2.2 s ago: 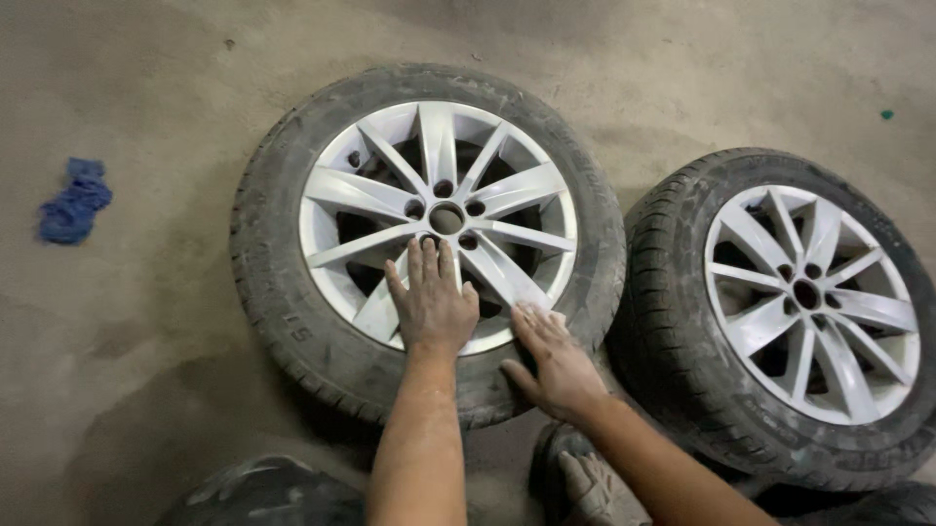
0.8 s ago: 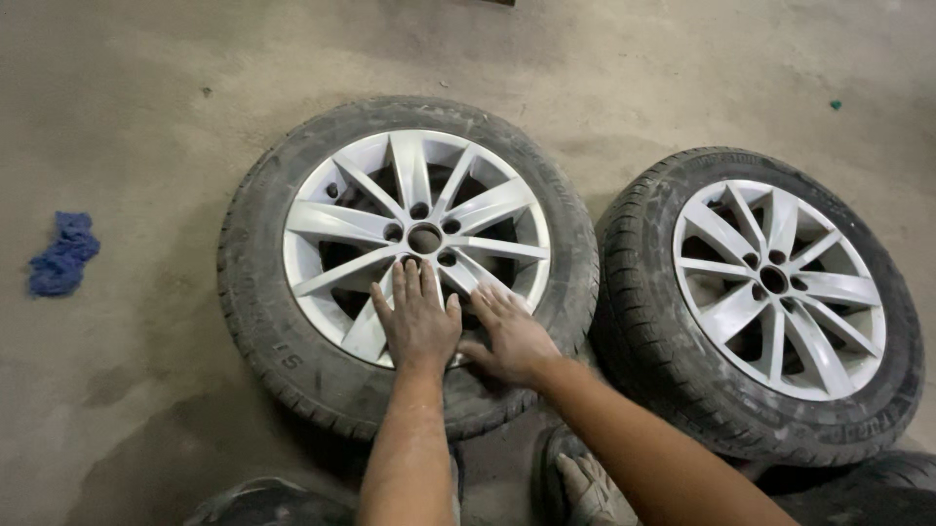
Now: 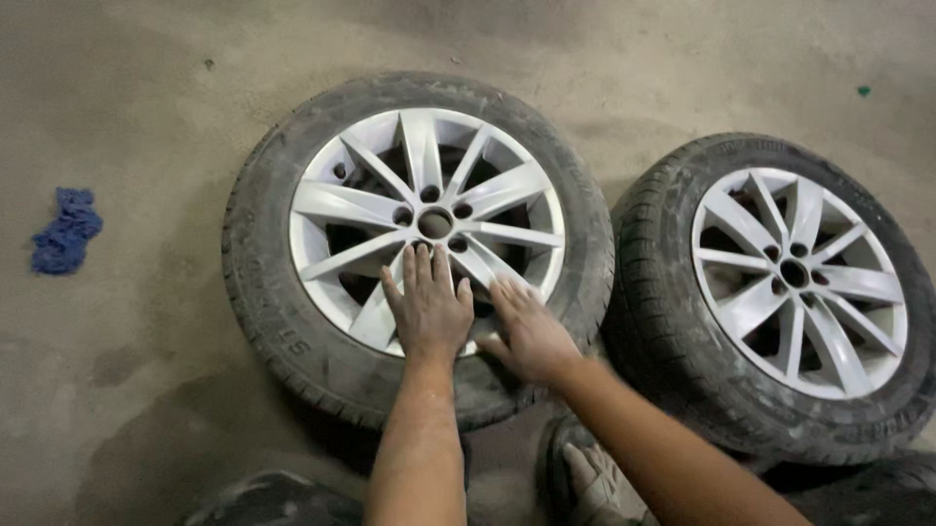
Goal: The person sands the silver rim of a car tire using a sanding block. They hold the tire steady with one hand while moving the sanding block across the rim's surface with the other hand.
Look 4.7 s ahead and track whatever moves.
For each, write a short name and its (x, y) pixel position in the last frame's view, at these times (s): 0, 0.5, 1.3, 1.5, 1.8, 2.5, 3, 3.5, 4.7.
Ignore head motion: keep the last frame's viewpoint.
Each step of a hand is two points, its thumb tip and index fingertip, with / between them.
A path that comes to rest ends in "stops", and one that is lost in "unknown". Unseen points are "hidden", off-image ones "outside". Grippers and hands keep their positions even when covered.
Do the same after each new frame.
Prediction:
small sandpaper sanding block: (513, 292) (532, 315) (534, 312) (507, 272) (639, 225) (648, 207) (604, 214) (490, 309) (515, 270)
left hand: (467, 278)/(437, 239) (468, 277)/(439, 240) (468, 279)/(440, 243) (470, 278)/(441, 238) (535, 326)/(498, 268) (571, 324)/(543, 278) (615, 219)/(595, 214) (499, 316)/(486, 309) (525, 278)/(508, 273)
right hand: (484, 344)/(500, 284) (493, 357)/(504, 292) (496, 364)/(509, 297) (477, 308)/(493, 262) (639, 230)/(629, 206) (649, 208)/(631, 198) (620, 253)/(610, 228) (699, 293)/(677, 218) (694, 319)/(657, 239)

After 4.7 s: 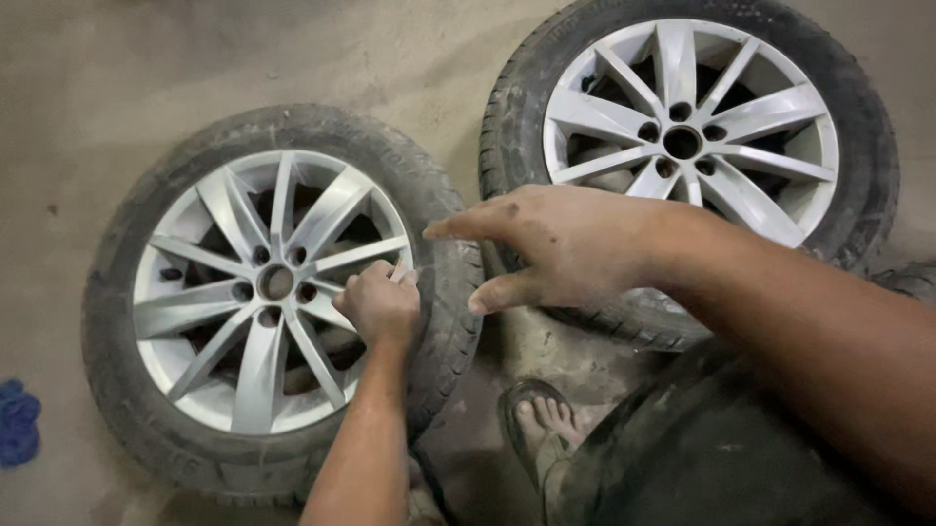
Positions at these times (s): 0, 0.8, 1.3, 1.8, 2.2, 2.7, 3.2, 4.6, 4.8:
small sandpaper sanding block: (401, 275) (392, 259) (396, 283) (392, 327) (394, 314) (391, 324) (398, 261) (349, 370) (297, 373)
left hand: (414, 277)/(397, 279) (409, 261)/(393, 265) (413, 274)/(390, 270) (399, 327)/(384, 334) (399, 317)/(387, 323) (398, 321)/(387, 327) (410, 265)/(390, 264) (365, 422)/(366, 399) (320, 363)/(293, 358)
right hand: (482, 315)/(439, 228) (481, 321)/(441, 231) (474, 321)/(436, 232) (479, 318)/(441, 228) (463, 327)/(423, 245) (467, 327)/(423, 240) (458, 330)/(411, 242) (476, 299)/(450, 227) (430, 345)/(399, 276)

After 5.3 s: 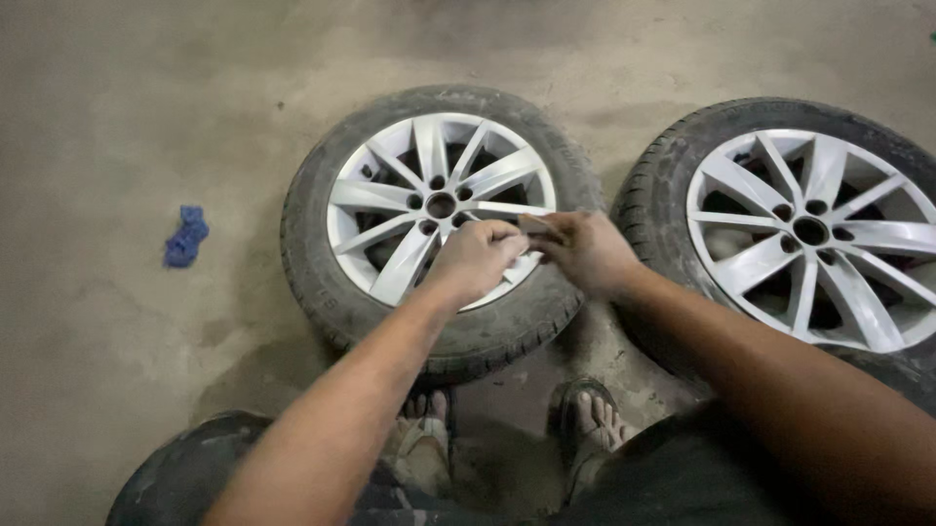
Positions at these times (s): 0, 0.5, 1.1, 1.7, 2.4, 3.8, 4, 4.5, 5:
small sandpaper sanding block: (532, 229) (531, 245) (519, 241) (512, 221) (513, 212) (444, 252) (424, 266) (430, 265) (439, 264)
left hand: (516, 245)/(516, 248) (459, 316)/(444, 288) (476, 298)/(422, 264) (453, 295)/(398, 265) (449, 290)/(397, 258) (384, 274)/(350, 270) stops
right hand: (529, 245)/(527, 219) (528, 259)/(525, 242) (520, 252)/(522, 240) (514, 228)/(508, 222) (509, 217)/(522, 213) (421, 255)/(428, 254) (419, 259)/(420, 254) (429, 263)/(431, 254) (426, 263)/(434, 254)

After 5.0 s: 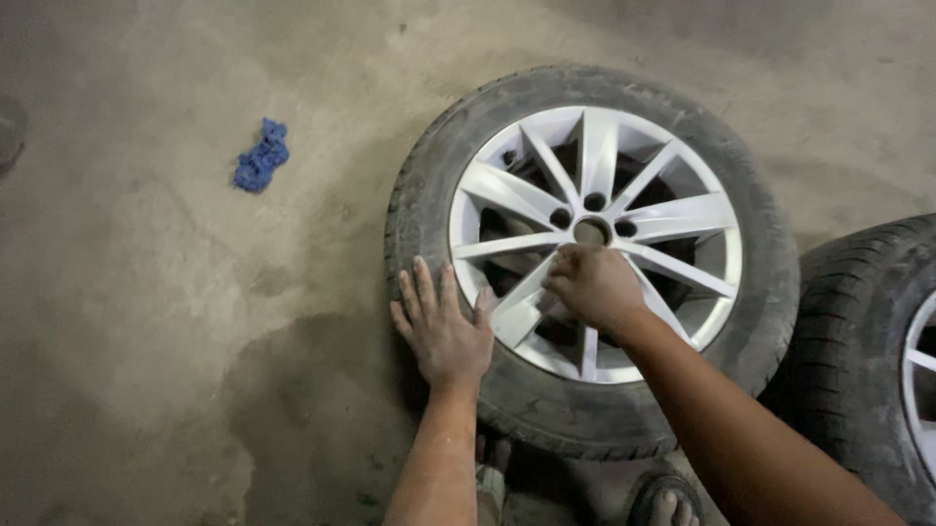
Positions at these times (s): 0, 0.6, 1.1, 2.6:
small sandpaper sanding block: (553, 294) (515, 333) (512, 319) (537, 259)
left hand: (483, 292)/(442, 268) (458, 285)/(421, 266) stops
right hand: (540, 289)/(550, 278) (526, 386)/(514, 370) (522, 382)/(513, 359) (509, 315)/(522, 295)

